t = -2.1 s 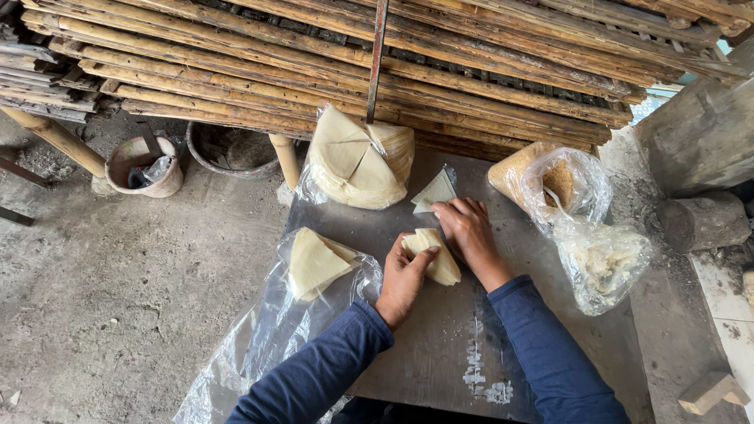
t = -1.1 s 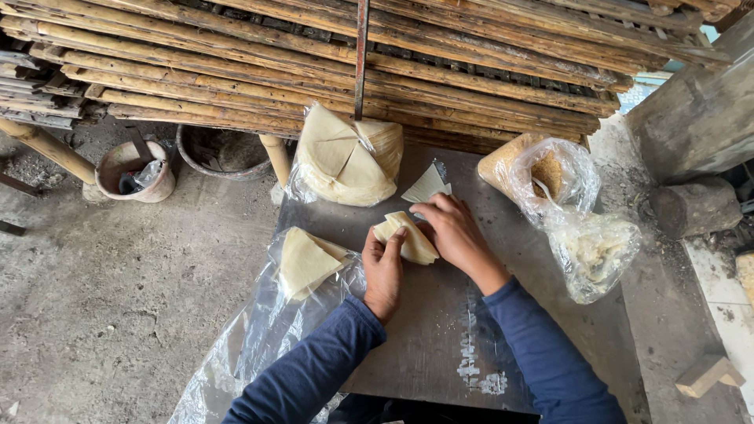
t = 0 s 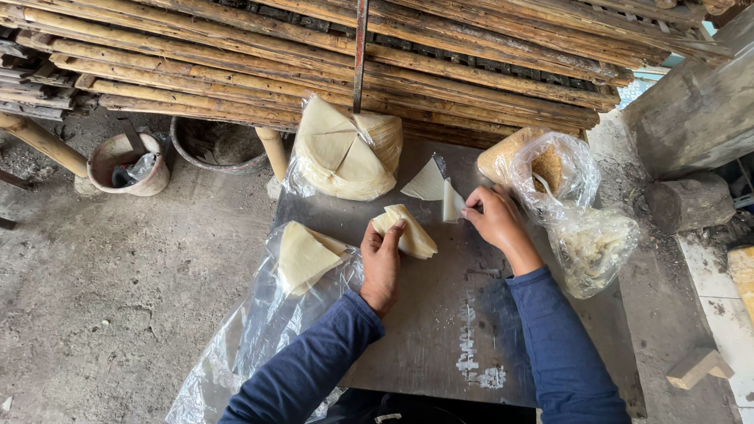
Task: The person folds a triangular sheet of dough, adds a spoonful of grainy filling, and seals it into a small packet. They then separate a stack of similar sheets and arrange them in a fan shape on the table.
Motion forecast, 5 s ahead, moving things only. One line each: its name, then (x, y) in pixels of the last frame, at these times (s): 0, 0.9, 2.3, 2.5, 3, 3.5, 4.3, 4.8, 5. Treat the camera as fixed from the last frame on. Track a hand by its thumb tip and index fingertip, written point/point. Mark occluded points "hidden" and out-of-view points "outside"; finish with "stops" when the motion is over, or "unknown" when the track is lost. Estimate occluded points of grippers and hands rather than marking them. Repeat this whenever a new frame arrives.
small stack of triangular dough sheets: (409, 231) (410, 232) (414, 233) (413, 233) (414, 233) (417, 231) (414, 227) (419, 239) (421, 241)
thin triangular dough sheet: (451, 203) (464, 188) (425, 180) (424, 181) (419, 186) (425, 189) stops
thin triangular dough sheet: hidden hidden hidden hidden hidden hidden hidden (481, 171) (460, 166)
left hand: (397, 222)/(400, 217) (400, 223)/(403, 219) (405, 225)/(407, 219) (405, 225)/(406, 219) (405, 224)/(407, 218) (406, 223)/(409, 216) (409, 222)/(413, 216) (409, 229)/(413, 222) (412, 231)/(416, 225)
right hand: (463, 210)/(472, 203) (474, 185)/(481, 168) (432, 207)/(421, 189) (430, 209)/(420, 192) (433, 216)/(419, 197) (439, 190)/(436, 183) (421, 226)/(420, 213) (492, 160)/(492, 157) (461, 178)/(460, 172)

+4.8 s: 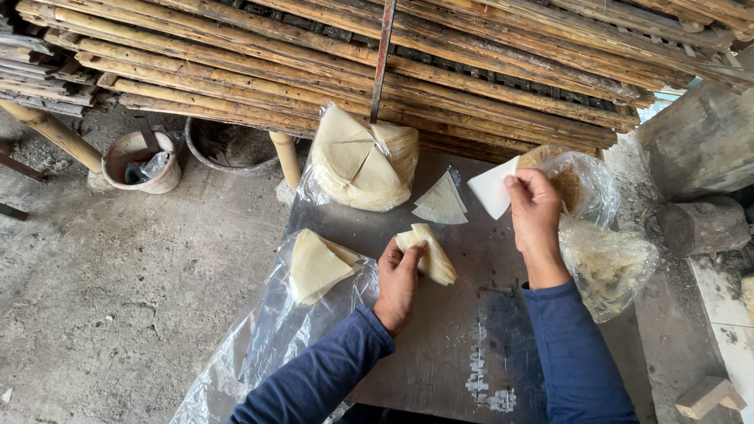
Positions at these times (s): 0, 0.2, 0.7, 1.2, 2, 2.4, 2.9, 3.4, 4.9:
small stack of triangular dough sheets: (430, 253) (431, 255) (429, 255) (428, 253) (426, 245) (422, 243) (424, 249) (424, 251) (467, 331)
thin triangular dough sheet: (495, 187) (474, 181) (436, 202) (436, 204) (438, 207) (438, 207) (438, 207) (438, 207) hidden
thin triangular dough sheet: hidden hidden hidden hidden hidden hidden (445, 254) (445, 248) (431, 215)
left hand: (420, 242)/(424, 236) (422, 244)/(426, 238) (421, 246)/(423, 237) (421, 244)/(423, 235) (418, 240)/(422, 231) (428, 243)/(424, 232) (429, 244)/(426, 234) (429, 243)/(426, 236) (473, 325)/(482, 314)
right hand: (507, 176)/(507, 173) (474, 193)/(474, 186) (441, 224)/(433, 211) (428, 241)/(428, 217) (436, 258)/(435, 231) (440, 248)/(438, 236) (444, 242)/(439, 239) (444, 238)/(445, 238) (440, 236)/(430, 221)

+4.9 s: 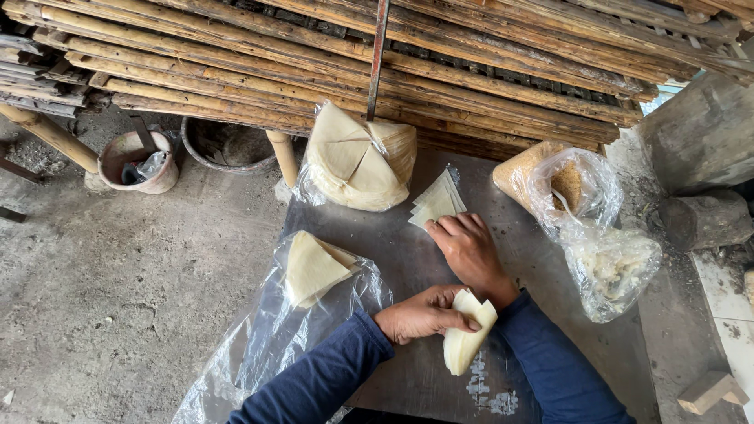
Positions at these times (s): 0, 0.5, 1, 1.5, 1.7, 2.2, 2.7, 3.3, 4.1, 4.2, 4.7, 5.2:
small stack of triangular dough sheets: (468, 332) (468, 334) (470, 332) (453, 272) (450, 263) (439, 253) (436, 254) (433, 255) (427, 249) (411, 245) (389, 236) (392, 236)
thin triangular dough sheet: hidden hidden hidden hidden hidden hidden hidden (446, 245) (483, 221) (491, 212) (455, 209) (435, 224)
left hand: (474, 327)/(483, 315) (476, 331)/(486, 318) (476, 327)/(485, 315) (454, 265)/(455, 255) (445, 252)/(450, 246) (446, 254)/(442, 240) (446, 253)/(441, 239) (443, 251)/(439, 240) (419, 241)/(413, 234) (405, 236)/(399, 228) (386, 225)/(378, 222) (389, 224)/(381, 220)
right hand: (439, 236)/(429, 221) (437, 241)/(426, 226) (434, 246)/(425, 230) (478, 211)/(471, 202) (462, 263)/(460, 245) (460, 258)/(460, 246) (458, 257)/(457, 249) (456, 255)/(452, 250) (500, 213)/(497, 207) (515, 204)/(511, 200) (457, 223)/(451, 210) (435, 251)/(428, 237)

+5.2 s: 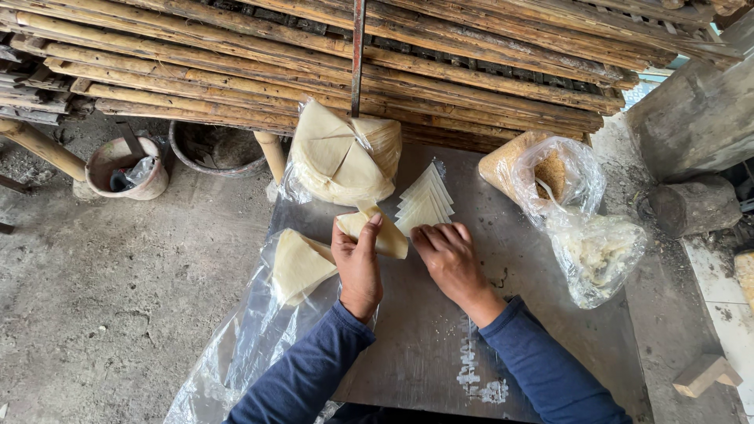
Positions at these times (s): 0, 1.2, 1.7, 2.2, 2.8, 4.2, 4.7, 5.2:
small stack of triangular dough sheets: (378, 230) (412, 230) (386, 226) (380, 225) (379, 223) (410, 230) (418, 233) (410, 238)
thin triangular dough sheet: hidden (423, 218) (471, 199) (422, 222) (421, 222) hidden hidden hidden
left hand: (375, 218)/(367, 215) (411, 229)/(414, 221) (377, 215)/(378, 204) (367, 214)/(367, 202) (367, 212)/(368, 202) (396, 222)/(404, 212) (410, 231)/(418, 224) (415, 231)/(411, 222)
right hand: (422, 244)/(414, 230) (419, 239)/(425, 222) (484, 195)/(481, 192) (426, 232)/(421, 220) (417, 240)/(415, 229) (438, 229)/(445, 212) (433, 230)/(434, 220) (425, 238)/(426, 228)

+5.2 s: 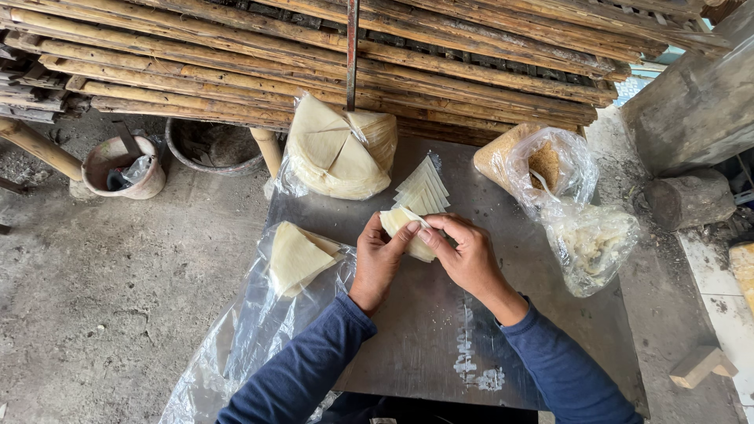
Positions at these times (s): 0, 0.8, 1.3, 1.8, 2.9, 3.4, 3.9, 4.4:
small stack of triangular dough sheets: (408, 231) (413, 227) (380, 216) (378, 218) (394, 224) (414, 233) (379, 214) (375, 215)
thin triangular dough sheet: (416, 219) (448, 205) (467, 191) (419, 230) (415, 248) (415, 248) (415, 248) hidden
thin triangular dough sheet: hidden hidden hidden hidden (418, 223) (446, 221) (467, 200) (417, 233)
left hand: (413, 224)/(409, 215) (402, 220)/(404, 213) (367, 206)/(365, 194) (366, 207)/(365, 195) (389, 213)/(390, 204) (410, 222)/(411, 218) (366, 201)/(369, 197) (363, 203)/(365, 198)
right hand: (422, 230)/(423, 220) (471, 197)/(467, 200) (472, 196)/(470, 190) (417, 250)/(410, 240) (435, 230)/(434, 227) (448, 219)/(445, 218) (466, 203)/(465, 199) (413, 258)/(408, 245)

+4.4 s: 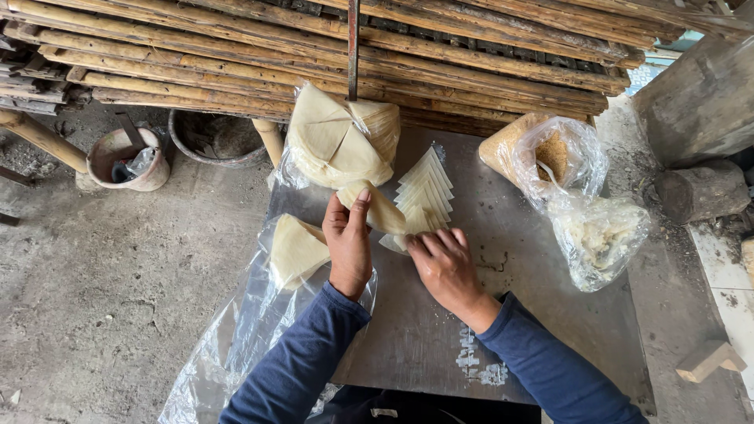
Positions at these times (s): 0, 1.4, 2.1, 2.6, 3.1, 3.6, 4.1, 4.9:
small stack of triangular dough sheets: (376, 206) (375, 206) (374, 208) (380, 209) (421, 219) (414, 227) (412, 229) (372, 204)
thin triangular dough sheet: (417, 224) (400, 241) (394, 242) (406, 249) stops
thin triangular dough sheet: hidden hidden hidden hidden hidden (430, 216) (430, 229) (463, 198)
left hand: (363, 194)/(365, 188) (363, 194)/(365, 185) (363, 194)/(365, 187) (370, 196)/(372, 186) (409, 219)/(424, 210) (419, 223)/(418, 212) (418, 221)/(418, 214) (361, 193)/(362, 179)
right hand: (414, 249)/(409, 236) (424, 232)/(420, 222) (411, 252)/(406, 240) (404, 261)/(408, 244) (422, 235)/(435, 209) (436, 222)/(435, 217) (437, 223)/(432, 225) (471, 198)/(467, 193)

